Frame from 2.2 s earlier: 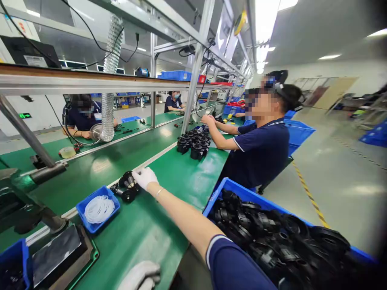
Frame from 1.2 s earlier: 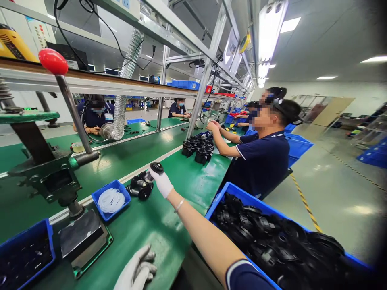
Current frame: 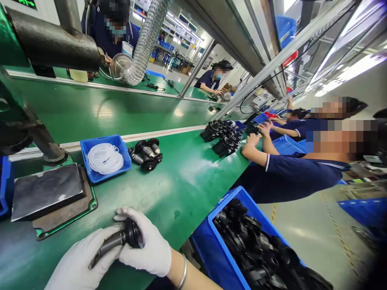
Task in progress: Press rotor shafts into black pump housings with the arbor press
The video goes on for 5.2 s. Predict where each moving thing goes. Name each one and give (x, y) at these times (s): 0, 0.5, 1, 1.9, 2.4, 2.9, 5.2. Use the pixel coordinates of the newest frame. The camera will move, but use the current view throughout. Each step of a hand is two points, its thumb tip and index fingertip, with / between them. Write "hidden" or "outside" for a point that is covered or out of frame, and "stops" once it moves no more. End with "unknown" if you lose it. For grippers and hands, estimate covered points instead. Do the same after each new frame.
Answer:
rotor shaft with black impeller: (121, 238) (119, 231) (115, 232) (112, 235) (102, 225) (100, 222) (83, 229)
left hand: (114, 246)/(119, 232) (116, 239)/(121, 225) (114, 241)/(118, 225) (110, 235)/(113, 223) (99, 228)/(102, 216) (100, 223)/(104, 211) outside
right hand: (115, 265)/(121, 211) (137, 223)/(129, 206) (135, 227)/(127, 209) (132, 226)/(130, 209) (113, 228)/(114, 211) (105, 225)/(109, 210) (101, 233)/(95, 219)

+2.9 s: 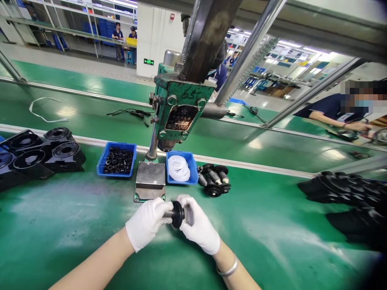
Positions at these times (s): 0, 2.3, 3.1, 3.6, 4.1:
rotor shaft with black impeller: (172, 214) (164, 212) (158, 210) stops
small black bushing: hidden hidden hidden (135, 196) (147, 202)
left hand: (170, 216)/(174, 208) (132, 186)/(128, 174) (139, 188)/(130, 193) (132, 182)/(137, 186) (149, 204)/(147, 194)
right hand: (176, 220)/(181, 210) (172, 223)/(172, 210) (168, 216)/(167, 207) (170, 211)/(174, 203) (169, 215)/(171, 203)

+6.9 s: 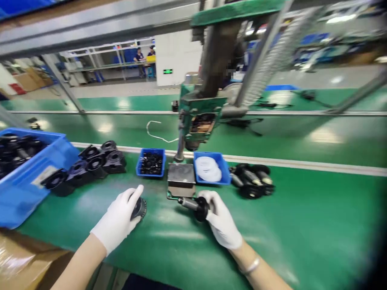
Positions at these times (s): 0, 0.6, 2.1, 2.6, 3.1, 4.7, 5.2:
rotor shaft with black impeller: (195, 207) (206, 210) (198, 240) (193, 230) (194, 228) (230, 225) (222, 233)
small black bushing: (180, 201) (189, 202) hidden hidden hidden hidden hidden
black pump housing: (137, 209) (157, 211) (182, 236) (190, 238) (192, 237) (230, 234) (223, 245)
left hand: (135, 214)/(142, 195) (162, 209)/(160, 206) (176, 226)/(179, 217) (186, 221)/(187, 204) (199, 259)/(182, 200) unknown
right hand: (206, 211)/(207, 203) (217, 220)/(223, 211) (206, 259)/(204, 246) (192, 240)/(188, 219) (189, 248)/(184, 211) (218, 245)/(232, 222) (209, 256)/(210, 238)

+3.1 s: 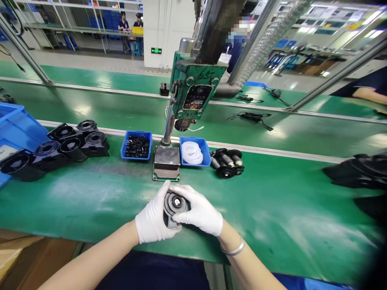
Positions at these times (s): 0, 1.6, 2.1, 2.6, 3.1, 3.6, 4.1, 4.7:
rotor shaft with black impeller: (177, 202) (207, 197) (200, 204) (183, 204) (180, 195) stops
black pump housing: (175, 209) (204, 201) (198, 211) (182, 211) (179, 201) (180, 202) stops
white sealing ring: hidden hidden hidden hidden hidden hidden (197, 143) (182, 193)
right hand: (172, 219)/(168, 188) (196, 214)/(209, 194) (188, 223)/(190, 209) (191, 214)/(199, 186) (203, 199)/(198, 184) (205, 157)/(201, 152) (205, 139)/(206, 143) (189, 197)/(188, 195)

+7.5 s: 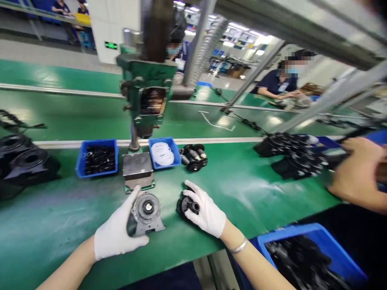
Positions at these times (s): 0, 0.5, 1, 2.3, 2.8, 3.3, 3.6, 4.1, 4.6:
black pump housing: (148, 213) (140, 217) (138, 217) (136, 162) (140, 158) (141, 160) (141, 161) (135, 224) (130, 221)
black pump cover with spout: (188, 206) (145, 208) (141, 205) (138, 151) (142, 146) (143, 146) (142, 147) (141, 213) (136, 207)
press lever with red knob: (198, 40) hidden hidden outside (229, 26) (255, 104) (260, 96) (209, 7) (209, 7)
left hand: (139, 233)/(137, 187) (148, 237)/(142, 191) (149, 237)/(144, 194) (143, 173)/(137, 140) (146, 167)/(137, 137) (146, 168)/(137, 136) (144, 170)/(135, 137) (132, 236)/(141, 196) (128, 236)/(130, 191)
right hand: (185, 210)/(184, 193) (147, 206)/(144, 190) (143, 208)/(142, 190) unknown

